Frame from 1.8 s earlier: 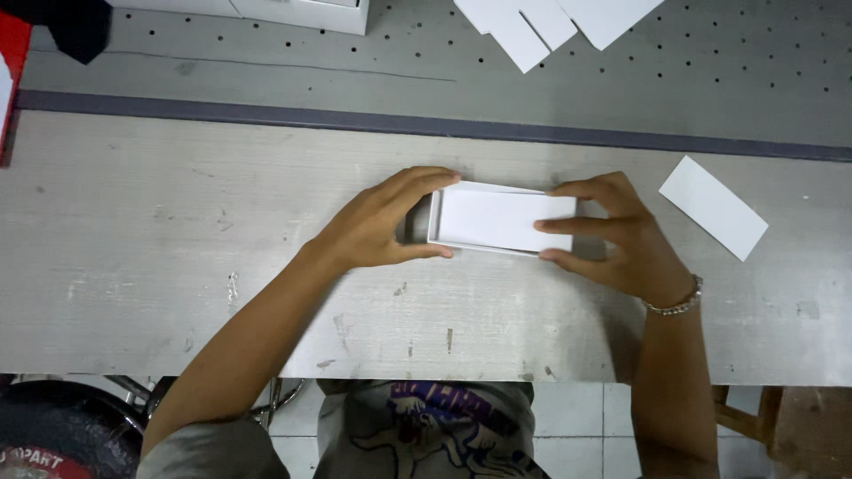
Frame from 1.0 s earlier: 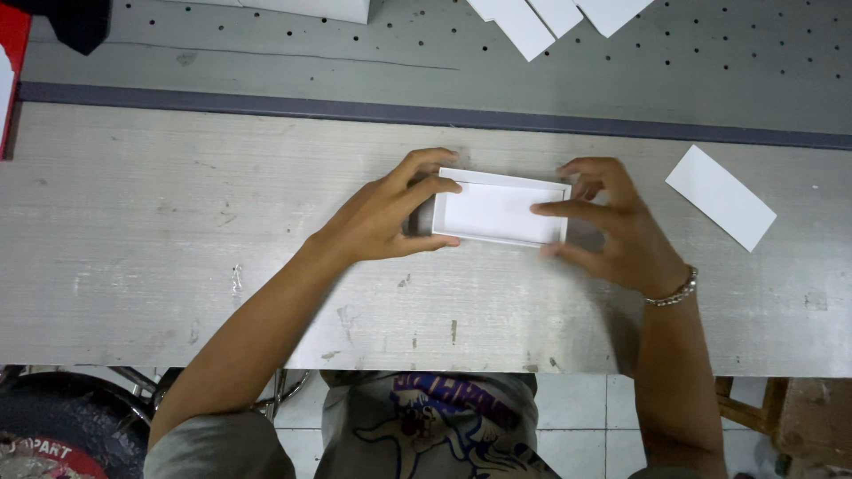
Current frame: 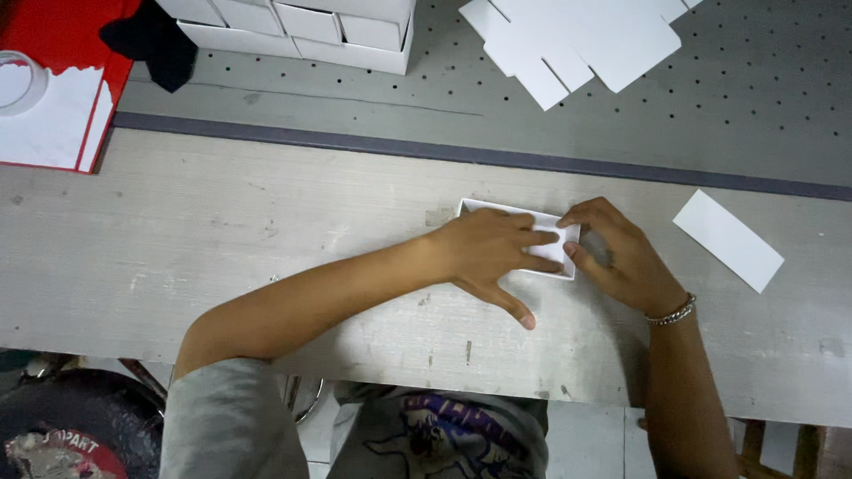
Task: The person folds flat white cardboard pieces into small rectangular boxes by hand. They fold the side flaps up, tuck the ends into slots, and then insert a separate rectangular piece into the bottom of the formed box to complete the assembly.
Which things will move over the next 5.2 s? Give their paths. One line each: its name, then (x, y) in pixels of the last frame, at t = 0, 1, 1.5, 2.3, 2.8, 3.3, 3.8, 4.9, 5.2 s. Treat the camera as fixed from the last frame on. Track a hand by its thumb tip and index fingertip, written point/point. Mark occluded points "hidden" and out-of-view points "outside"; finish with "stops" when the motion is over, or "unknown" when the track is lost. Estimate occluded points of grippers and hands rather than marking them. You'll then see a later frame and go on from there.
open white cardboard box: (519, 239) (511, 240) (515, 228) (513, 224) (513, 224) (515, 227) (512, 220) (500, 199) (496, 211)
white rectangular liner card: (530, 242) (523, 242) (514, 231) (513, 227) (513, 226) (515, 228) (512, 223) (500, 202) (497, 212)
left hand: (529, 332)/(551, 272) (518, 305)/(506, 260) (460, 260)/(471, 206) (460, 262)/(469, 190) (460, 259)/(467, 187) (460, 260)/(469, 189) (458, 249)/(470, 196) (464, 225)/(464, 179) (480, 286)/(487, 184)
right hand: (564, 244)/(558, 224) (533, 292)/(552, 273) (574, 154)/(583, 126) outside outside (627, 229)/(627, 176) (550, 265)/(552, 219) (548, 247)/(546, 241) (520, 270)/(518, 269)

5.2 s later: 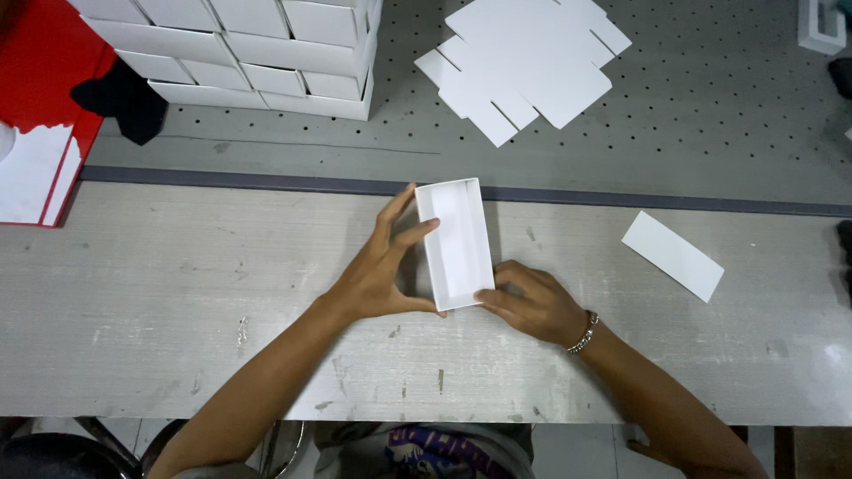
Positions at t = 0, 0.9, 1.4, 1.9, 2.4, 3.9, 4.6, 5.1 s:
open white cardboard box: (455, 245) (456, 215) (456, 229) (453, 242) (465, 250) (469, 258) (463, 240) (453, 217)
white rectangular liner card: (457, 246) (456, 217) (457, 229) (455, 239) (466, 250) (469, 259) (461, 242) (452, 219)
white rectangular frame insert: (821, 23) (821, 23) (821, 23) (831, 8) (637, 116) (464, 255) (456, 247) (452, 222)
left hand: (445, 318)/(442, 221) (424, 271)/(430, 253) (441, 290)/(419, 261) (440, 297)/(417, 261) (417, 282)/(420, 213) (424, 257)/(430, 252) (425, 277)/(426, 258) (408, 244)/(416, 241)
right hand: (483, 299)/(481, 299) (596, 186)/(608, 163) (754, 82)/(781, 74) (775, 54)/(811, 55) (654, 180)/(665, 165) (489, 276)/(487, 248) (483, 281)/(481, 250) (486, 253)/(492, 225)

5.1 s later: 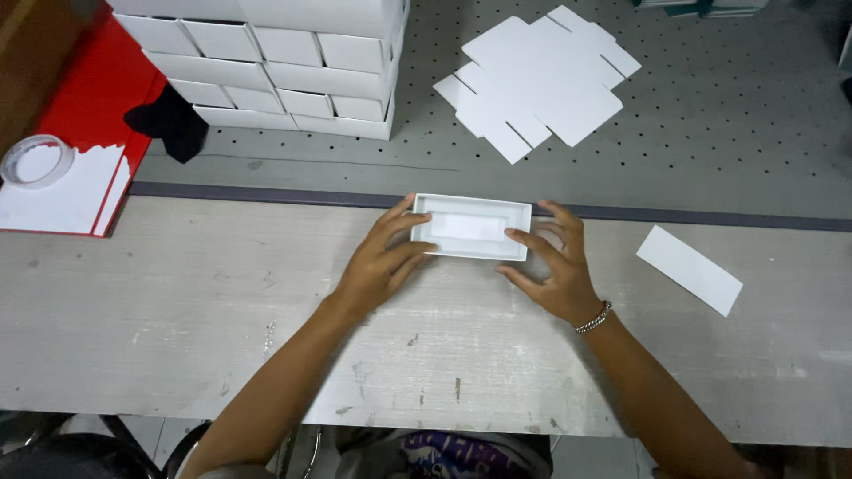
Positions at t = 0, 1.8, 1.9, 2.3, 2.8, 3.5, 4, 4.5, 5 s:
open white cardboard box: (471, 228) hidden outside outside outside outside hidden hidden hidden
flat white die-cut box blank: (538, 80) (538, 80) (538, 80) (538, 80) (541, 89) (565, 47) (499, 166) (523, 188) (473, 230)
right hand: (502, 262)/(509, 235) (521, 247)/(517, 236) (520, 247)/(517, 236) (524, 248)/(522, 240) (529, 239)/(527, 233) (558, 220)/(547, 218) (570, 211)/(584, 182) (533, 247)/(519, 229) (525, 289)/(508, 278)

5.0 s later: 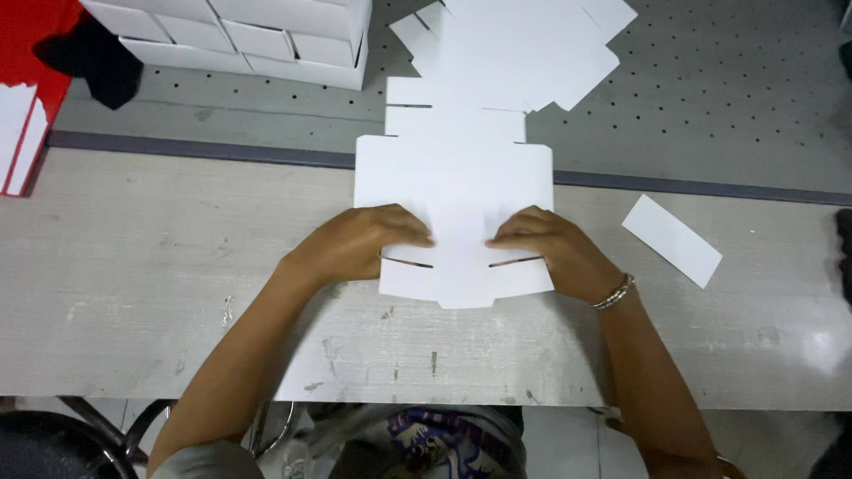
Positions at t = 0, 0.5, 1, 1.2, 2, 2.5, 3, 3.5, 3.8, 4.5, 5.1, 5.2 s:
flat white die-cut box blank: (455, 193) (470, 181) (464, 178) (471, 176) (469, 175) (470, 170) (474, 196) (474, 190) (476, 190) (489, 224) (504, 233) (504, 234)
left hand: (409, 270)/(430, 249) (431, 215)/(441, 177) (451, 258)/(454, 221) (444, 221)/(436, 162) (444, 239)/(458, 214) (462, 335)/(468, 240) (457, 272)/(457, 249) (455, 241)/(466, 228) (467, 311)/(476, 228) (415, 237)/(429, 231) (421, 268)/(437, 253) (420, 274)/(430, 257)
right hand: (510, 258)/(492, 247) (490, 226)/(529, 167) (465, 255)/(462, 204) (519, 214)/(518, 187) (490, 242)/(498, 207) (461, 329)/(474, 243) (488, 268)/(483, 254) (482, 231)/(487, 185) (483, 231)/(476, 186) (451, 299)/(425, 285) (457, 284)/(437, 263) (455, 278)/(437, 262)

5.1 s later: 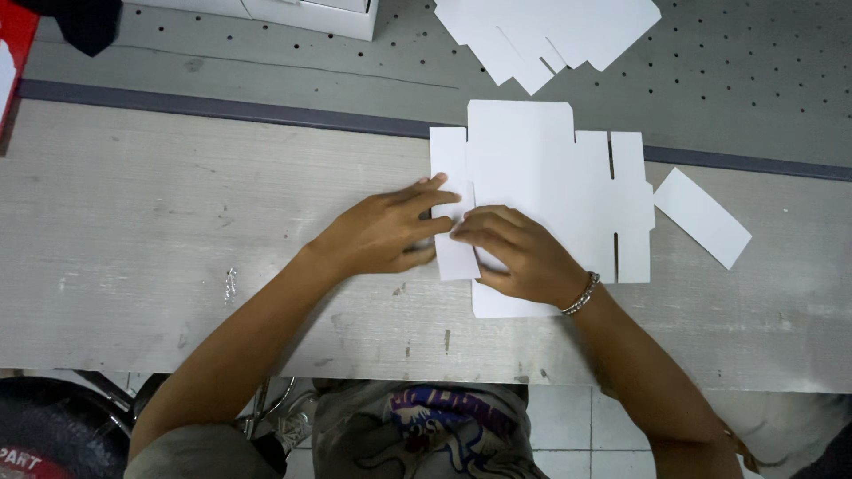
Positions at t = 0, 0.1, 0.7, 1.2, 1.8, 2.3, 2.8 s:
flat white die-cut box blank: (530, 209) (531, 210) (535, 210) (534, 211) (536, 176) (497, 132) (402, 239)
left hand: (435, 243)/(452, 227) (434, 249)/(446, 231) (445, 226)/(448, 188) (455, 220)/(453, 172) (426, 184)/(429, 173) (477, 231)/(456, 233) (458, 265)/(481, 235)
right hand: (474, 261)/(454, 239) (471, 254)/(454, 238) (471, 222)/(489, 161) (464, 221)/(466, 212) (481, 250)/(482, 247) (489, 219)/(476, 199) (488, 266)/(482, 265)

